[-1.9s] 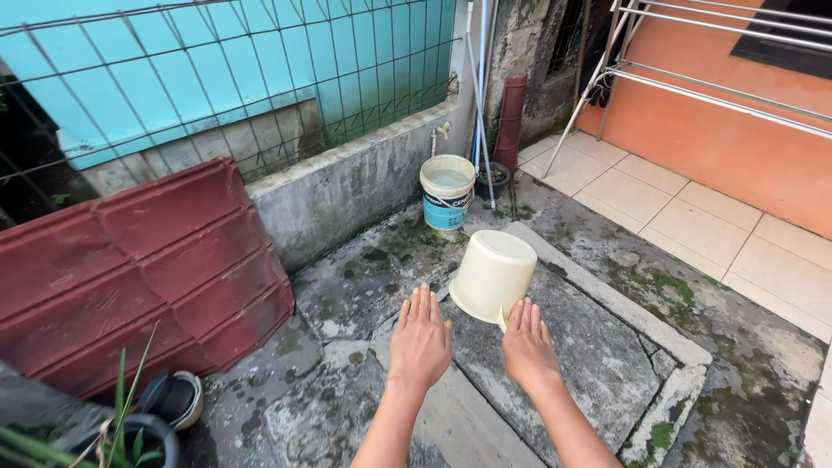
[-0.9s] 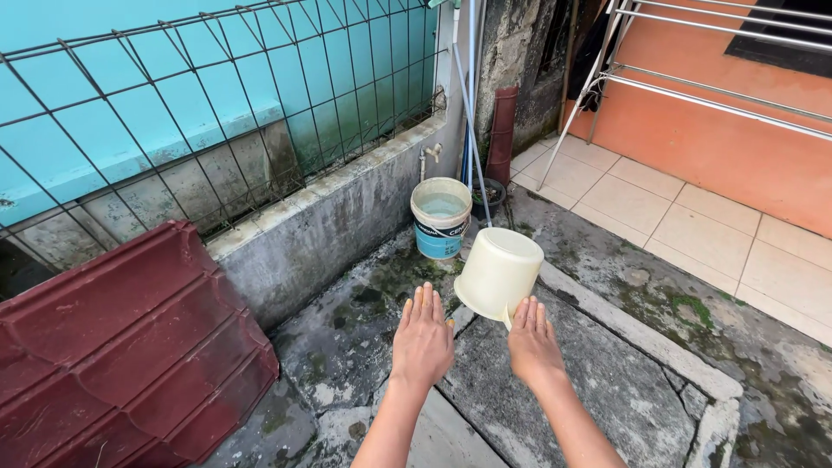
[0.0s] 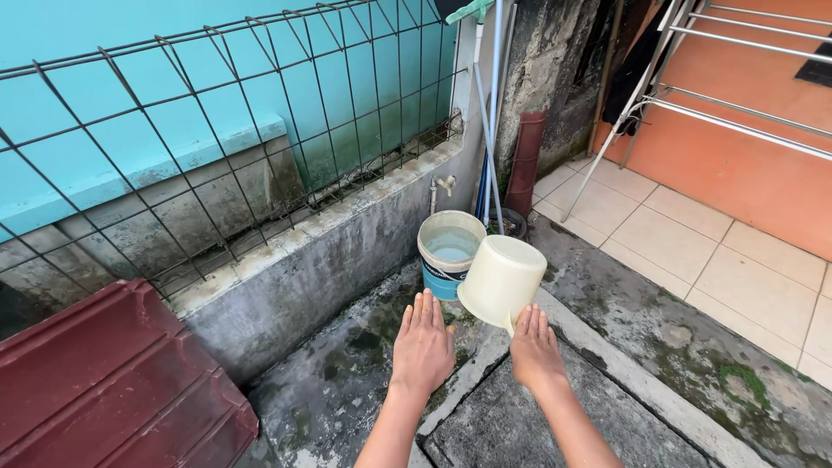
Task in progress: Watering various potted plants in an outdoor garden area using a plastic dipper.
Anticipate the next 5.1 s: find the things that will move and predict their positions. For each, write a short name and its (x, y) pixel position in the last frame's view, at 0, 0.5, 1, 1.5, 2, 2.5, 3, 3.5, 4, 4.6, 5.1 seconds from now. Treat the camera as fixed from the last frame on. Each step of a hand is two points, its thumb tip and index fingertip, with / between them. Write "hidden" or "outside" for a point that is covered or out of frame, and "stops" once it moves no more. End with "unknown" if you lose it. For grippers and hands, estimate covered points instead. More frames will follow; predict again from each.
cream plastic water dipper: (502, 282) (496, 227) (484, 185) (484, 175) (483, 165) (479, 162) (482, 229) (466, 236) (460, 254) (450, 248) (461, 233)
left hand: (451, 329)/(432, 299) (454, 250)/(439, 227) (438, 195)/(428, 177) (435, 179)/(425, 164) (445, 152)/(435, 141) (441, 152)/(430, 143) (427, 172)/(418, 160) (429, 196)/(422, 183) (429, 212)/(422, 201) (429, 216)/(422, 206) (440, 187)/(433, 176)
right hand: (533, 345)/(530, 307) (520, 279)/(519, 248) (502, 224)/(503, 202) (497, 213)/(499, 192) (497, 194)/(497, 179) (493, 191)/(493, 174) (480, 261)/(489, 240) (465, 259)/(473, 249) (465, 269)/(468, 266) (453, 259)/(455, 262) (466, 248)/(465, 248)

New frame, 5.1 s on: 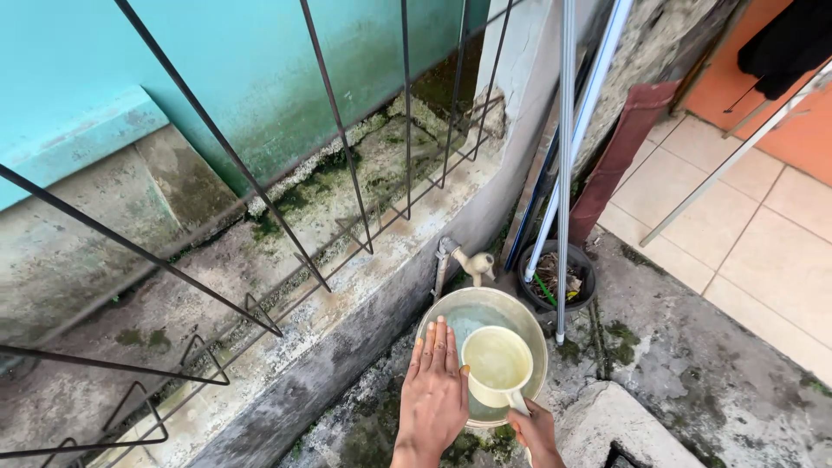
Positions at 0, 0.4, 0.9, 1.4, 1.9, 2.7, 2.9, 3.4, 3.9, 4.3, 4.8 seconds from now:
cream plastic water dipper: (497, 365) (525, 350) (540, 318) (517, 306) (465, 312) (281, 425) outside outside outside hidden hidden
left hand: (463, 370)/(443, 329) (472, 362)/(448, 314) (487, 360)/(452, 300) (436, 388)/(391, 321) (360, 446)/(297, 374) outside outside unknown
right hand: (509, 413)/(506, 404) (547, 419)/(544, 392) (587, 406)/(571, 368) (585, 394)/(564, 356) (550, 414)/(521, 367) outside/(381, 448) outside outside outside unknown

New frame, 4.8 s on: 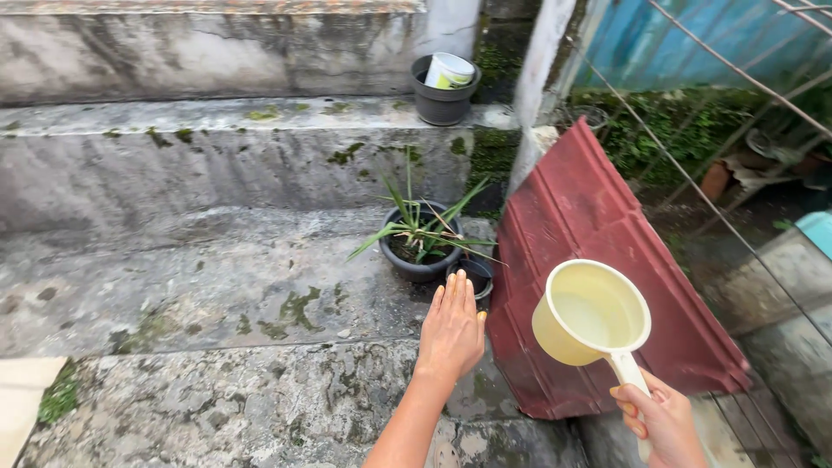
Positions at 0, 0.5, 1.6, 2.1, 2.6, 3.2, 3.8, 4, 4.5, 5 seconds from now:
cream plastic water dipper: (591, 315) (534, 242) (381, 195) (290, 160) (227, 157) (154, 122) (94, 124) (62, 122) outside outside
left hand: (483, 315)/(465, 279) (444, 256)/(423, 230) (308, 238)/(280, 224) (208, 207)/(179, 196) (149, 211)/(116, 204) (79, 172)/(44, 169) (15, 176)/outside outside outside outside
right hand: (615, 392)/(611, 370) (565, 300)/(559, 283) (422, 228)/(415, 219) (331, 190)/(325, 182) (271, 178)/(268, 173) (201, 138)/(197, 136) (144, 134)/(141, 135) (111, 130)/(110, 131) (44, 128)/(46, 129) (23, 139)/(22, 140)

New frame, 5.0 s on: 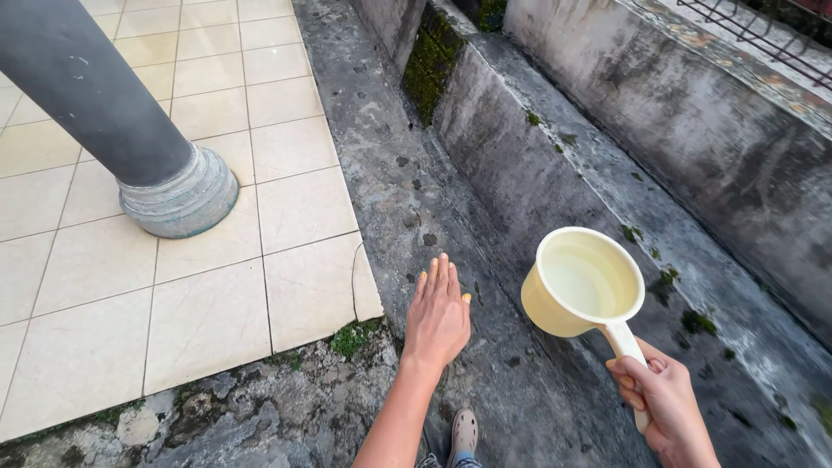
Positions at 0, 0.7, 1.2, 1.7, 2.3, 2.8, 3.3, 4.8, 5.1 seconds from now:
cream plastic water dipper: (584, 283) (554, 187) (531, 145) (497, 81) (454, 36) (436, 0) outside outside outside
left hand: (466, 296)/(447, 263) (466, 207)/(448, 185) (456, 153)/(439, 134) (431, 75)/(417, 60) (407, 39)/(395, 28) outside outside outside outside
right hand: (615, 364)/(608, 339) (582, 241)/(576, 228) (557, 188)/(552, 182) (517, 114)/(515, 112) (473, 62)/(471, 64) (455, 23)/(452, 25) (447, 2)/(443, 3) outside outside

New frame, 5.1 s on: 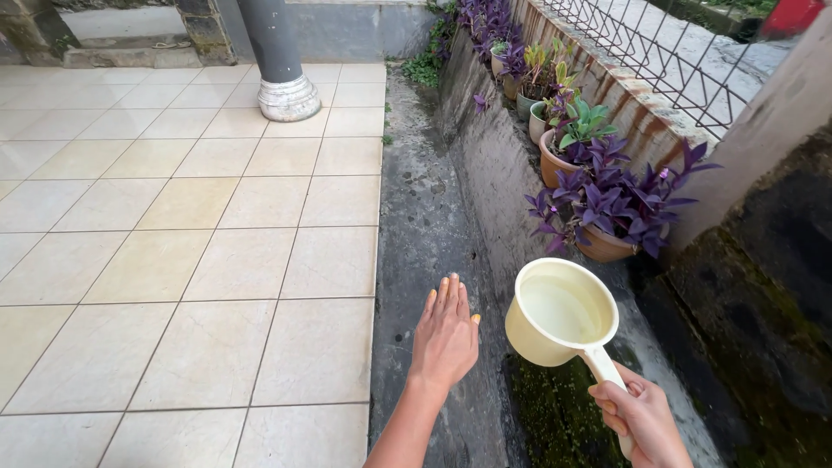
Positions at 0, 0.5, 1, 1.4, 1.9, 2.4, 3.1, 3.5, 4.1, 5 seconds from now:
cream plastic water dipper: (562, 313) (548, 244) (516, 182) (497, 146) (482, 123) (476, 96) (474, 73) (471, 59) (464, 39) (472, 18)
left hand: (475, 317)/(458, 284) (472, 255)/(455, 231) (452, 183)/(439, 165) (432, 144)/(423, 129) (421, 124)/(412, 111) (423, 87)/(415, 75) (428, 63)/(421, 54) (422, 39)/(416, 31) (420, 23)/(416, 15) outside
right hand: (597, 388)/(596, 361) (578, 299)/(572, 285) (538, 224)/(537, 214) (512, 182)/(515, 178) (493, 153)/(495, 150) (488, 119)/(489, 118) (485, 90)/(487, 90) (477, 76)/(480, 77) (467, 54)/(470, 56) (475, 30)/(479, 32)

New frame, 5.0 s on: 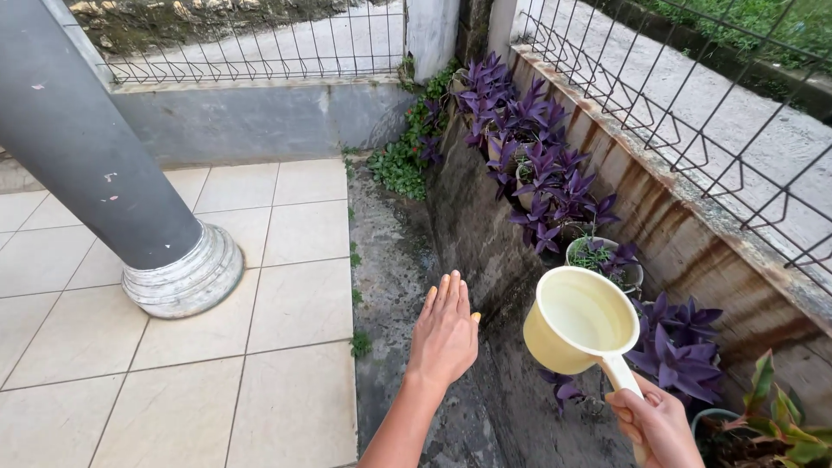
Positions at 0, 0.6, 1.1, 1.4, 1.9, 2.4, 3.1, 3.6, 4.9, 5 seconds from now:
cream plastic water dipper: (581, 321) (570, 270) (557, 226) (558, 213) (583, 211) (622, 198) (642, 195) (647, 198) (627, 264) (625, 266)
left hand: (476, 315)/(457, 280) (475, 256)/(462, 230) (465, 185)/(460, 165) (465, 174)/(462, 156) (468, 157)/(466, 140) (508, 136)/(509, 122) (556, 136)/(561, 122) (580, 131)/(588, 119) (605, 166)/(623, 159) (606, 168)/(624, 161)
right hand: (614, 396)/(610, 371) (592, 329)/(593, 315) (564, 276)/(570, 266) (557, 255)/(568, 250) (579, 252)/(585, 248) (606, 232)/(616, 231) (618, 224)/(629, 225) (614, 222)/(629, 226) (584, 272)/(599, 281) (582, 273)/(595, 284)

